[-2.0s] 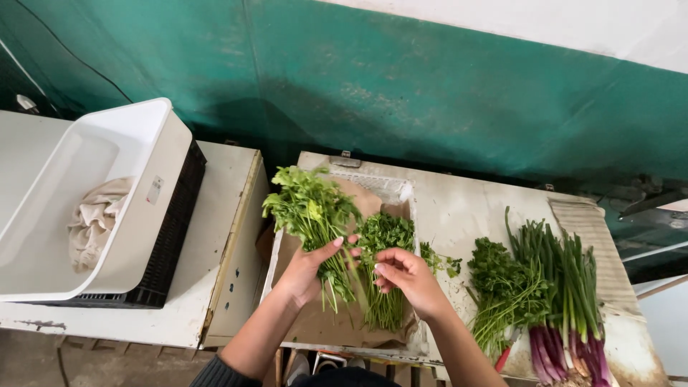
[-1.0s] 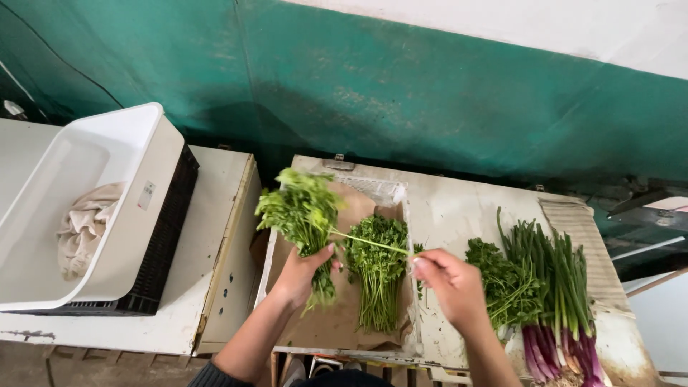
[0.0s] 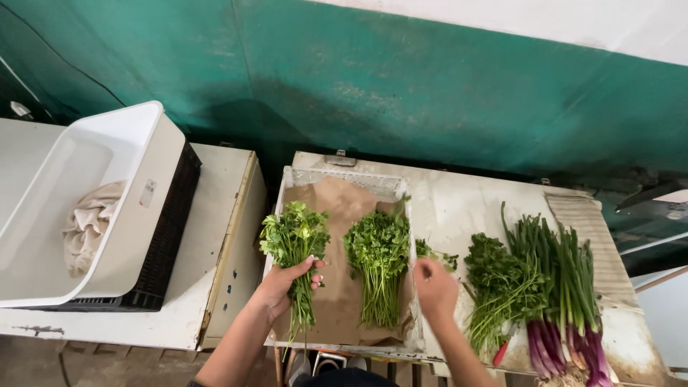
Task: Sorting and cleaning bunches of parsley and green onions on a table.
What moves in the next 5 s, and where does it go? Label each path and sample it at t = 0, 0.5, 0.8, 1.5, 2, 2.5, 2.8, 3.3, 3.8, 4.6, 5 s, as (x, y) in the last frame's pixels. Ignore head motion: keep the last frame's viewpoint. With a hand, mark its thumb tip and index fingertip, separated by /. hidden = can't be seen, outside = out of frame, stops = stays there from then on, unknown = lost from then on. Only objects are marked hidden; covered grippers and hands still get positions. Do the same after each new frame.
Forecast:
light green parsley bunch: (296, 253) (305, 254) (311, 245) (319, 232) (332, 240) (356, 258) (372, 258) (328, 220) (288, 246) (289, 253) (285, 253)
thin parsley sprig: (410, 224) (398, 259) hidden hidden hidden hidden hidden hidden hidden hidden hidden
long-stemmed parsley sprig: hidden hidden hidden (347, 251) (375, 243) (416, 233) (425, 219) (358, 172) (382, 163) (393, 256) (390, 265)
left hand: (309, 259)/(316, 257) (317, 260)/(328, 265) (323, 250)/(337, 250) (341, 252)/(353, 246) (339, 265)/(340, 251) (335, 284)/(347, 273) (334, 298)/(345, 279) (312, 250)/(322, 263) (302, 253)/(306, 265) (301, 256)/(304, 267) (297, 258)/(302, 268)
right hand: (417, 265)/(416, 264) (390, 304)/(395, 311) (386, 305)/(397, 310) (380, 262)/(379, 257) (428, 243)/(428, 240) (462, 211)/(466, 210) (477, 184)/(476, 184) (402, 136)/(409, 131) (423, 114)/(434, 111) (390, 293)/(392, 291) (385, 304)/(390, 301)

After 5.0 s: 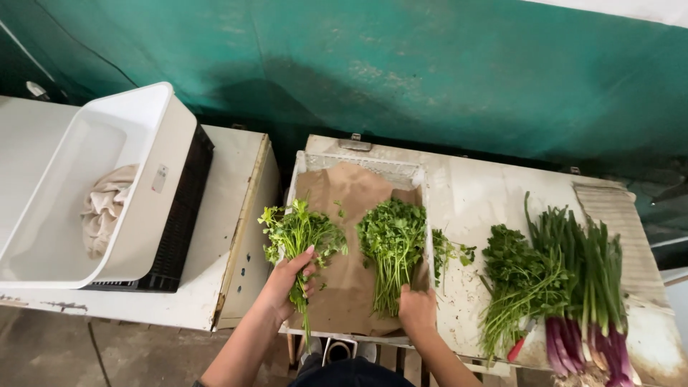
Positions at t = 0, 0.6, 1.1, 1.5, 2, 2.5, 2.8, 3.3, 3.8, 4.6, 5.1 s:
light green parsley bunch: (298, 244) (268, 239) (256, 243) (253, 243) (256, 243) (279, 230) (305, 226) (303, 229) (296, 230) (277, 223) (276, 224)
leafy parsley sprig: hidden (325, 239) (318, 240) (318, 239) (322, 230) (357, 198) (388, 232) (391, 250) hidden hidden hidden
left hand: (310, 249)/(315, 260) (280, 253)/(290, 262) (266, 258)/(279, 267) (268, 258)/(279, 269) (269, 261)/(279, 270) (292, 246)/(300, 257) (314, 243)/(324, 253) (314, 246)/(322, 255) (307, 249)/(313, 258) (289, 244)/(300, 253) (286, 241)/(298, 252)
right hand: (399, 296)/(404, 293) (315, 272)/(310, 253) (318, 255)/(314, 247) (334, 259)/(335, 250) (316, 251)/(318, 246) (386, 215)/(387, 210) (403, 268)/(414, 269) (396, 294)/(416, 295) (374, 260)/(404, 234) (340, 263)/(345, 245) (339, 284)/(344, 266)

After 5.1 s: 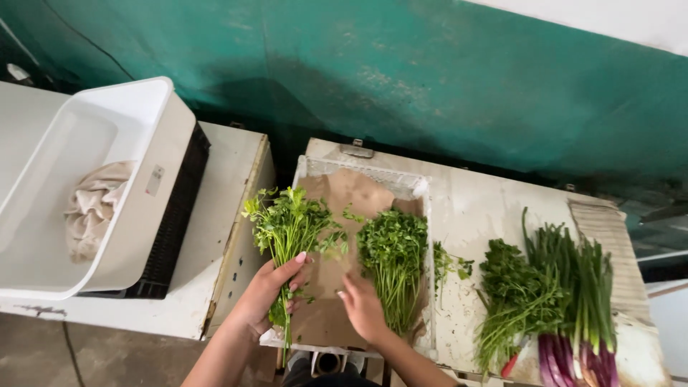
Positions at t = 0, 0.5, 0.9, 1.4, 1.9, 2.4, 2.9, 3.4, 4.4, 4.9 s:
light green parsley bunch: (288, 236) (339, 239) (344, 239) (359, 239) (370, 232) (379, 237) (346, 227) (289, 218) (331, 237) (360, 239)
parsley sprig: hidden hidden hidden hidden hidden (400, 245) (409, 247) (434, 262) (404, 259) hidden
left hand: (299, 256)/(309, 266) (350, 254)/(351, 272) (357, 253)/(365, 262) (372, 258)/(385, 262) (384, 268)/(391, 266) (393, 282)/(395, 280) (370, 255)/(372, 259) (308, 227)/(310, 234) (347, 264)/(351, 264) (377, 273)/(381, 271)
right hand: (341, 294)/(346, 276) (377, 316)/(395, 297) (391, 291)/(387, 282) (381, 303)/(375, 286) (454, 282)/(467, 270) (397, 272)/(389, 273) (416, 271)/(402, 273) (444, 280)/(431, 279) (393, 291)/(409, 280) (384, 270)/(376, 266)

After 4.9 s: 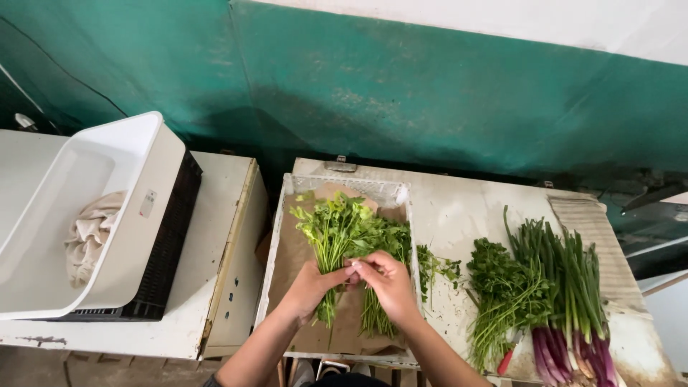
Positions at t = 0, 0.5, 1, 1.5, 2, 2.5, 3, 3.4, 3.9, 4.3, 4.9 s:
light green parsley bunch: (333, 239) (331, 239) (327, 235) (341, 250) (349, 249) (300, 241) (288, 251) (282, 264) (284, 255) (300, 253) (294, 262)
curved parsley sprig: hidden hidden hidden (374, 252) (378, 246) (330, 237) (314, 212) (332, 208) (329, 210) (319, 231) (341, 221)
left hand: (350, 269)/(355, 267) (353, 268)/(359, 273) (346, 253)/(361, 262) (353, 281)/(355, 283) (350, 274)/(344, 274) (304, 253)/(316, 253) (304, 256)/(314, 253) (297, 270)/(305, 267) (293, 250)/(297, 266) (312, 256)/(319, 254) (319, 274)/(320, 272)
right hand: (358, 266)/(351, 264) (369, 259)/(361, 254) (362, 293)/(372, 259) (403, 251)/(401, 247) (413, 231)/(412, 224) (368, 195)/(368, 191) (360, 176)/(356, 169) (373, 168)/(374, 160) (354, 184)/(353, 179) (333, 214)/(335, 208) (369, 181)/(370, 179)

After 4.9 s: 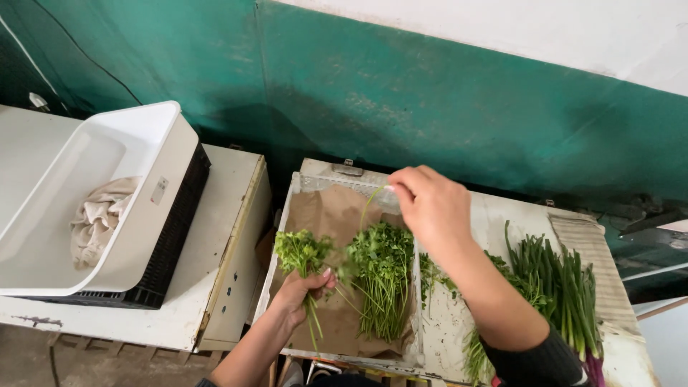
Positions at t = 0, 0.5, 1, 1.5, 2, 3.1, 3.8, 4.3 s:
light green parsley bunch: (303, 259) (292, 263) (282, 262) (273, 267) (286, 256) (327, 241) (332, 241) (306, 231)
curved parsley sprig: (362, 220) (404, 216) (392, 264) hidden hidden hidden hidden hidden
small parsley sprig: hidden (343, 284) (336, 284) (323, 278) (339, 262) (376, 249) hidden hidden
left hand: (327, 272)/(328, 271) (311, 274)/(312, 275) (300, 277)/(300, 276) (287, 288)/(286, 285) (301, 276)/(301, 274) (337, 277)/(338, 280) (346, 269)/(346, 269) (321, 252)/(324, 260)
right hand: (393, 184)/(394, 182) (426, 235)/(428, 233) (380, 310)/(383, 300) (343, 308)/(355, 289) (365, 276)/(371, 276) (378, 281)/(378, 270) (376, 287)/(368, 285) (399, 272)/(393, 270)

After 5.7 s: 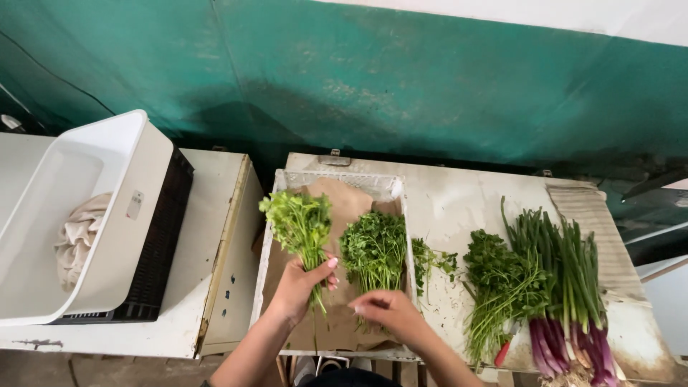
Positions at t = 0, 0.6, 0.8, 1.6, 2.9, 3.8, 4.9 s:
light green parsley bunch: (301, 230) (319, 254) (308, 258) (292, 259) (302, 243) (319, 240) (298, 246)
parsley sprig: hidden (362, 253) (367, 235) (387, 253) hidden hidden hidden
left hand: (331, 263)/(334, 261) (330, 277)/(331, 283) (319, 273)/(321, 285) (304, 270)/(308, 278) (318, 270)/(323, 279) (337, 268)/(344, 263) (297, 261)/(310, 270)
right hand: (359, 313)/(354, 309) (389, 250)/(391, 251) (408, 226)/(411, 230) (386, 288)/(396, 283) (387, 253)/(390, 255) (345, 293)/(346, 288) (374, 290)/(383, 295)

